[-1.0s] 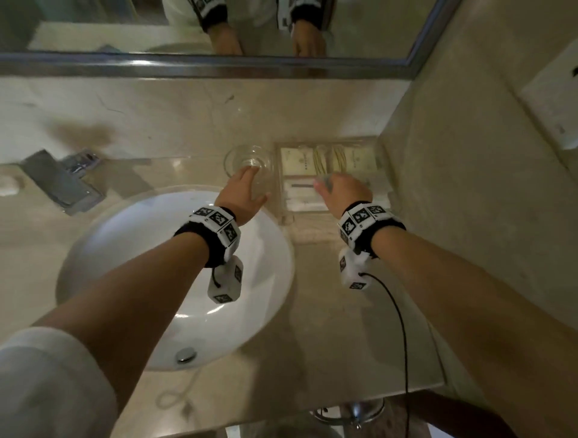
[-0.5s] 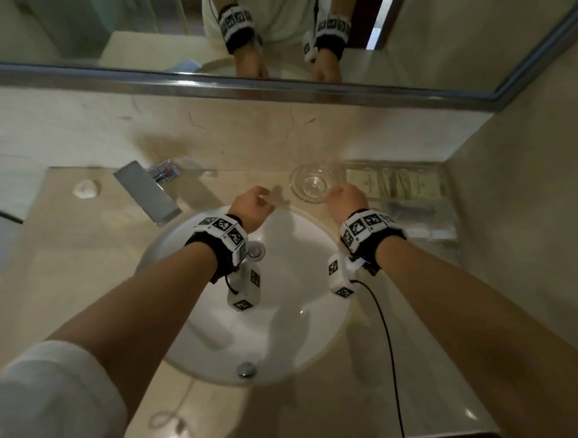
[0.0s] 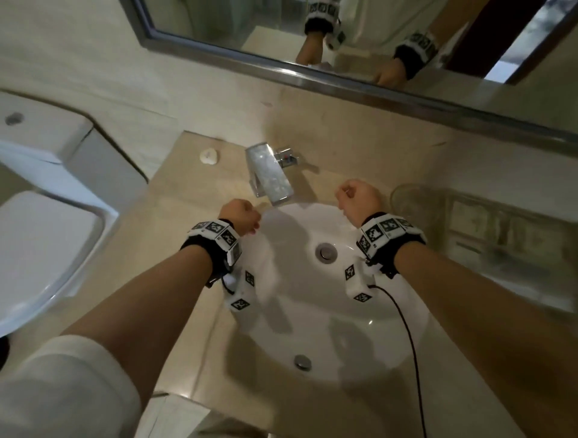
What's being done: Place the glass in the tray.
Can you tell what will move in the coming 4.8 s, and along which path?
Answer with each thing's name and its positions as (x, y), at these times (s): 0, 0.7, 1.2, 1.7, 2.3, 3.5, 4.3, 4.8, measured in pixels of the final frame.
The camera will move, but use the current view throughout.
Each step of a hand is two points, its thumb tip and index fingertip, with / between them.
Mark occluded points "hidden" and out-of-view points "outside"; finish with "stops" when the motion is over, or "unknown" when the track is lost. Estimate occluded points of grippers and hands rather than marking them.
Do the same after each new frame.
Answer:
small round white soap: (209, 156) (206, 151) (215, 164) (278, 125) (414, 204) (395, 201) (505, 240) (512, 240)
round clear glass dish: (414, 206) (414, 206) (414, 206) (414, 206) (414, 206) (401, 200) (507, 235) (511, 236)
left hand: (255, 216)/(258, 224) (211, 156)/(205, 143) (217, 165)/(211, 159) (289, 136)/(278, 117) (416, 211)/(412, 196) (379, 197)/(376, 191) (497, 236)/(475, 222) (492, 234)/(485, 223)
right hand: (337, 191)/(337, 200) (317, 162)/(317, 174) (324, 174)/(326, 185) (380, 196)/(380, 207) (410, 233)/(408, 237) (414, 221)/(404, 225) (527, 263)/(520, 262) (534, 264)/(527, 262)

